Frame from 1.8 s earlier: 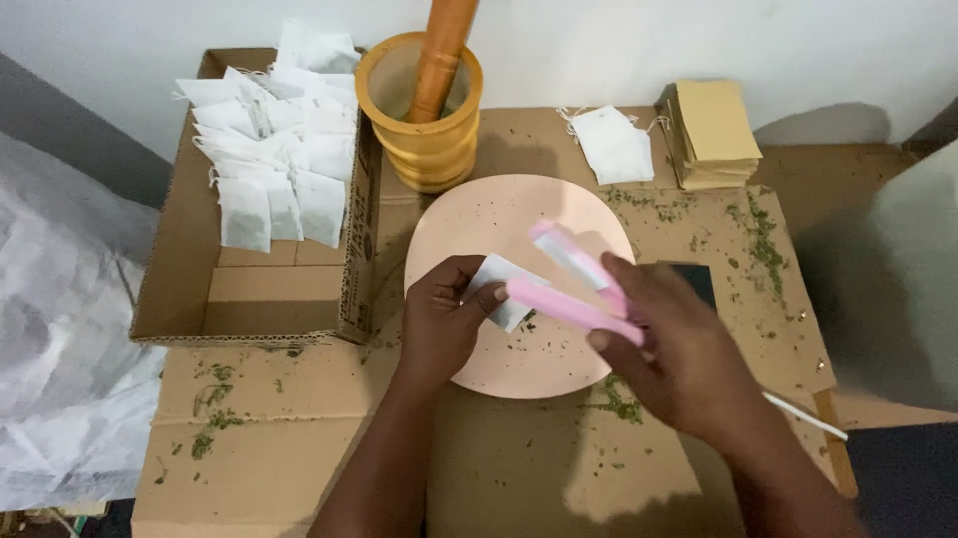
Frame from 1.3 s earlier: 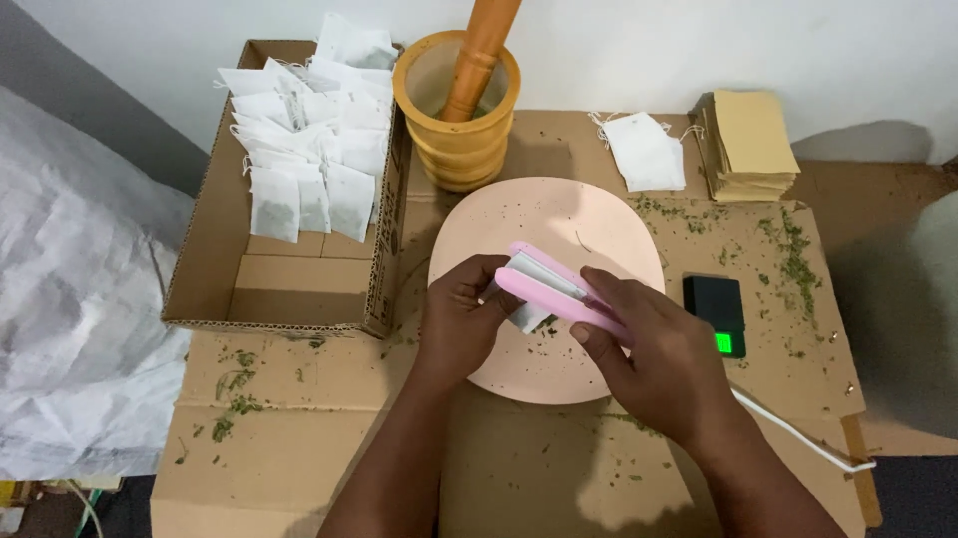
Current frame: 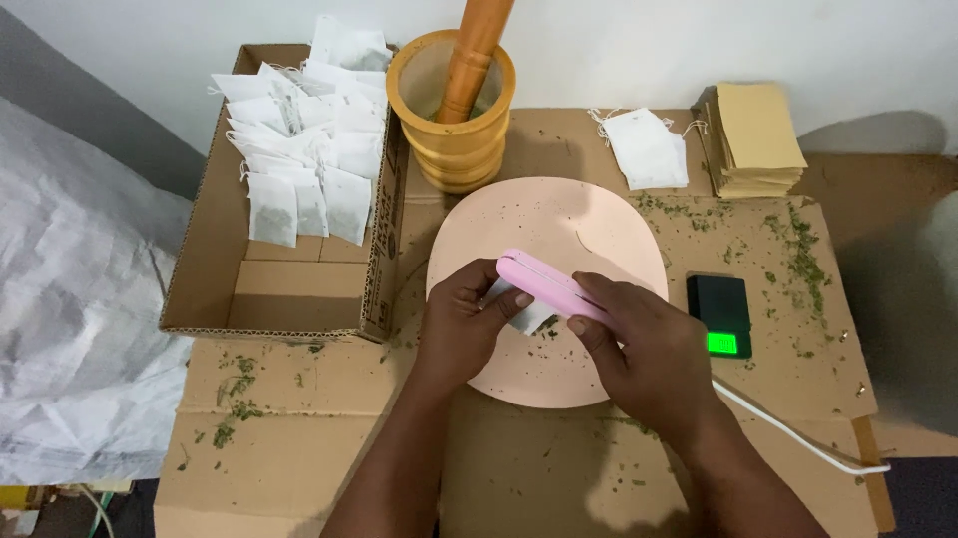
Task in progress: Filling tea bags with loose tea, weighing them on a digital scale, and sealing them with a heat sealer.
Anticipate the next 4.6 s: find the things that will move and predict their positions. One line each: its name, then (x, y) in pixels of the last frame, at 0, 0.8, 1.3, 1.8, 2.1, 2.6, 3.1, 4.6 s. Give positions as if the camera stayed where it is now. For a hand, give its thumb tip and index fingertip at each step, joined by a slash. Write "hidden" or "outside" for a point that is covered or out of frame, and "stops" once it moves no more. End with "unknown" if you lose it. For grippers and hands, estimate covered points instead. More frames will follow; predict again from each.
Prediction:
left hand: (529, 291)/(524, 271) (532, 300)/(521, 270) (536, 309)/(527, 272) (535, 301)/(526, 275) (525, 281)/(538, 287) (535, 305)/(526, 273) stops

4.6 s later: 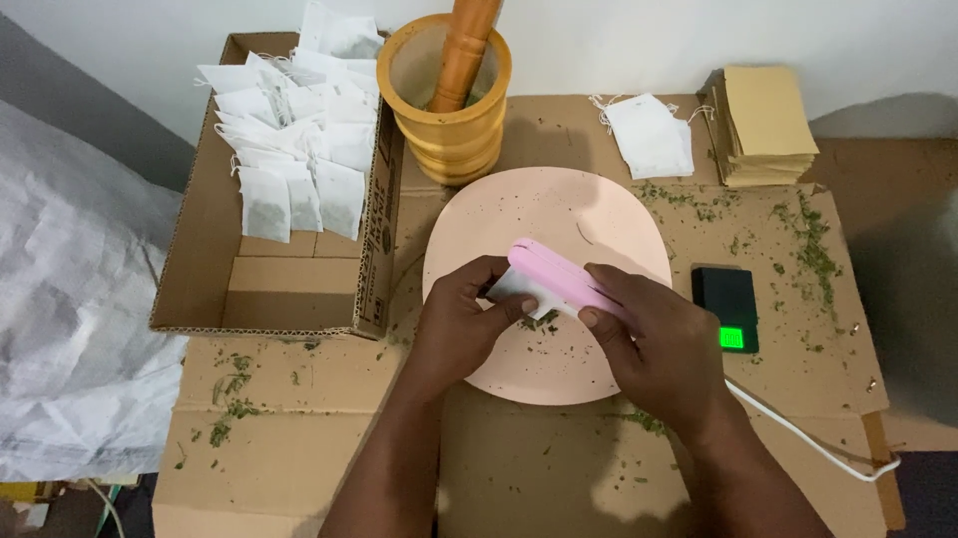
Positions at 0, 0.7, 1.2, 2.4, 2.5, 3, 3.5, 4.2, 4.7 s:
pink heat sealer: (578, 290) (578, 290) (578, 290) (578, 291) (578, 291) (579, 290) (579, 291) (586, 291) (780, 248)
right hand: (589, 300)/(590, 261) (587, 302)/(590, 263) (591, 300)/(592, 263) (588, 302)/(592, 264) (590, 303)/(590, 264) (589, 303)/(591, 266) (590, 303)/(591, 264) (586, 310)/(597, 263) (776, 266)/(801, 233)

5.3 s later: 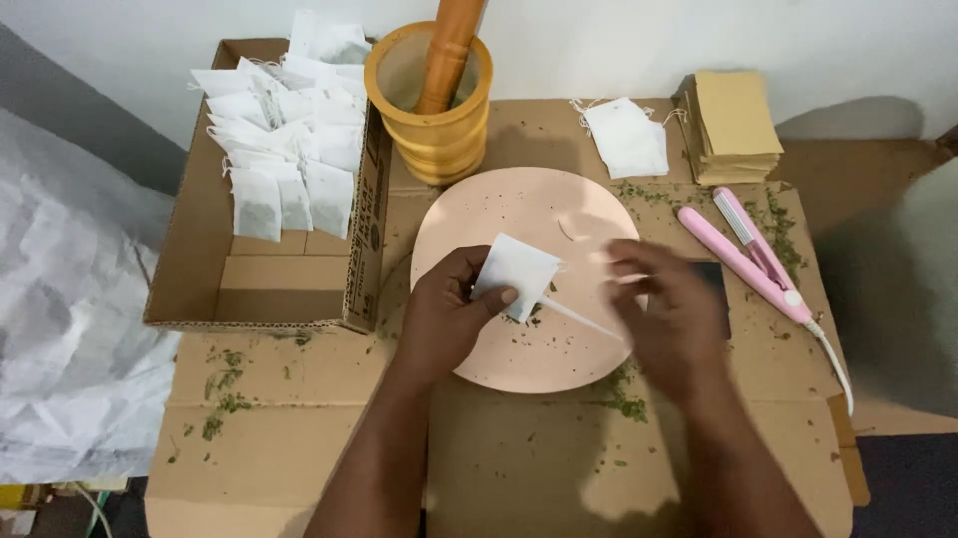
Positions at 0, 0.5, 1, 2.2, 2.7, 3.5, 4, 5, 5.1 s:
white filled tea bag: (516, 276) (481, 367) (473, 386) stops
brown paper envelope: (737, 112) (737, 112) (737, 112) (731, 107) (553, 243) (527, 267) stops
left hand: (516, 289)/(504, 251) (484, 382)/(466, 340) (453, 397)/(444, 350) (436, 385)/(433, 372) (464, 329)/(459, 296) (536, 273)/(529, 231) (530, 289)/(524, 247) (529, 282)/(525, 240) (538, 282)/(534, 236)
right hand: (613, 293)/(611, 252) (498, 358)/(489, 319) (494, 369)/(489, 331) (739, 166)/(748, 138) (618, 246)/(616, 222) (560, 274)/(576, 237) (546, 284)/(557, 272) (543, 290)/(556, 280) (539, 293)/(546, 281)

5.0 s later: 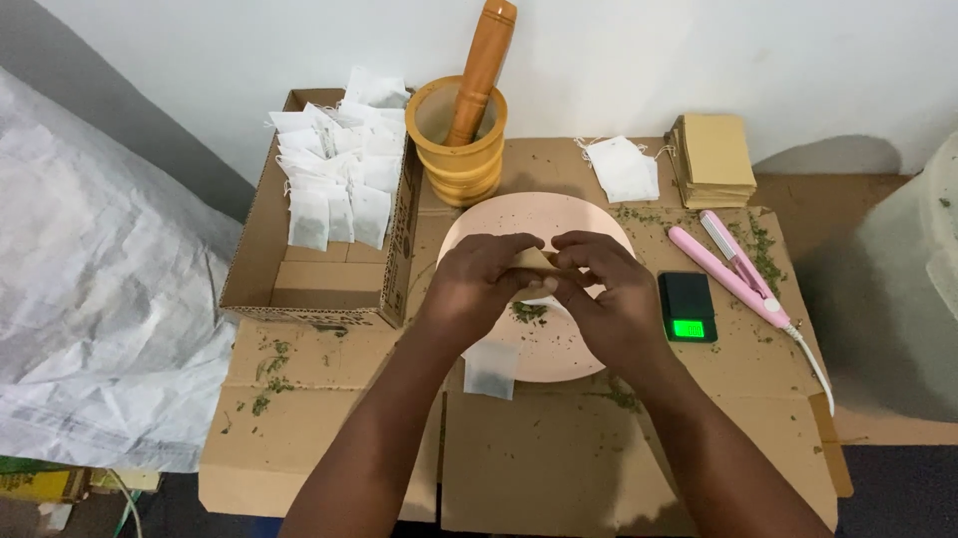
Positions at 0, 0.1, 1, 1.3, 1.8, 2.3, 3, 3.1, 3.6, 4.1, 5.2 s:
white filled tea bag: (489, 371) (489, 371) (489, 371) (489, 371) (489, 371) (489, 371) (489, 371) (489, 371) (489, 371) (489, 371) (546, 322)
brown paper envelope: (531, 263) (531, 264) (527, 273) (533, 277) (524, 300) (521, 306) (518, 306) (514, 306) (510, 312) (494, 303) (467, 303)
left hand: (536, 274)/(534, 240) (544, 274)/(541, 236) (509, 277)/(512, 252) (502, 270)/(508, 257) (515, 332)/(537, 252) (496, 328)/(547, 267) (462, 322)/(520, 262) (469, 333)/(524, 266) (483, 334)/(530, 276) (475, 326)/(518, 266) (468, 325)/(478, 260)
right hand: (546, 274)/(557, 266) (543, 276)/(549, 266) (541, 297)/(558, 316) (534, 303)/(538, 294) (524, 300)/(544, 296) (527, 295)/(544, 302) (528, 312)/(549, 319) (527, 311)/(546, 316) (518, 318)/(535, 315) (543, 309)/(521, 301) (569, 314)/(567, 298)

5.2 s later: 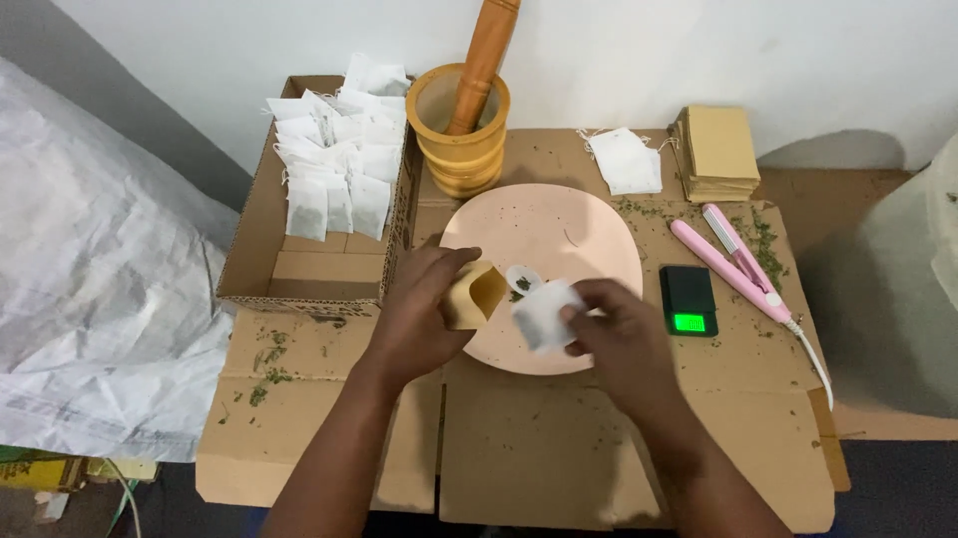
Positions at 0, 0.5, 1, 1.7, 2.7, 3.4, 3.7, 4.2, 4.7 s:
white filled tea bag: (548, 315) (572, 292) (566, 294) (567, 296) (570, 298) (568, 304) (565, 308) (561, 309) (552, 309)
brown paper envelope: (470, 296) (495, 303) (494, 302) (500, 305) (503, 304) (500, 299) (501, 301) (507, 306) (514, 309)
left hand: (469, 318)/(480, 252) (494, 329)/(500, 260) (495, 326)/(499, 257) (496, 337)/(505, 253) (497, 337)/(509, 254) (491, 331)/(504, 250) (495, 335)/(509, 252) (497, 340)/(511, 256) (499, 339)/(520, 263)
right hand: (571, 308)/(569, 291) (607, 288)/(607, 276) (597, 291)/(595, 278) (592, 290)/(589, 278) (595, 296)/(593, 285) (591, 303)/(589, 293) (582, 306)/(579, 294) (570, 306)/(571, 293) (568, 308)/(573, 301)

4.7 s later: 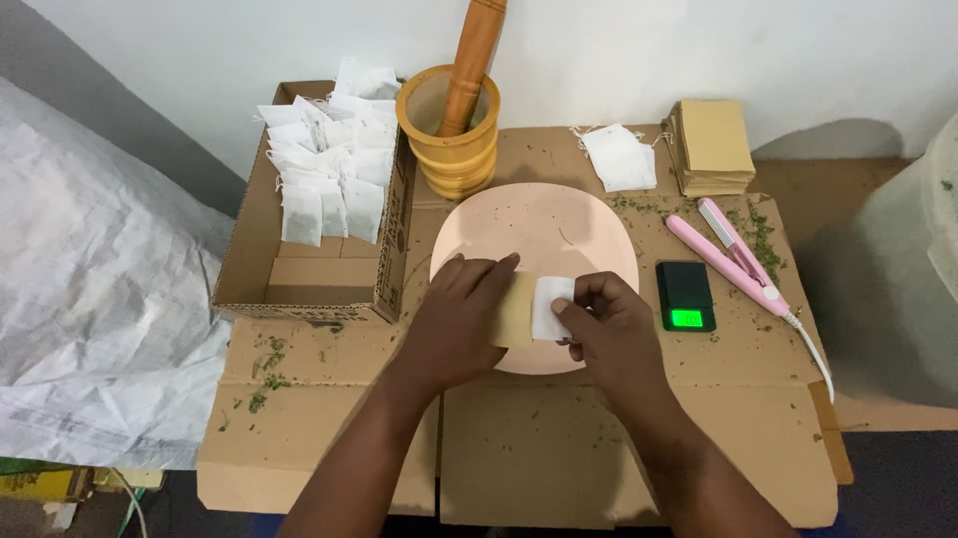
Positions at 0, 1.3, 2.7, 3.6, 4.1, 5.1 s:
white filled tea bag: (546, 308) (551, 365) hidden hidden hidden hidden
brown paper envelope: (509, 309) (523, 344) (494, 324) (496, 321) (502, 329) (505, 323)
left hand: (494, 339)/(513, 263) (504, 379)/(562, 310) (450, 280)/(472, 241) (436, 278)/(473, 247) (432, 280)/(486, 250) (436, 270)/(486, 242)
right hand: (562, 307)/(567, 299) (562, 355)/(555, 357) (535, 356)/(525, 300) (529, 374)/(515, 353) (541, 383)/(535, 382) (537, 375)/(521, 353)

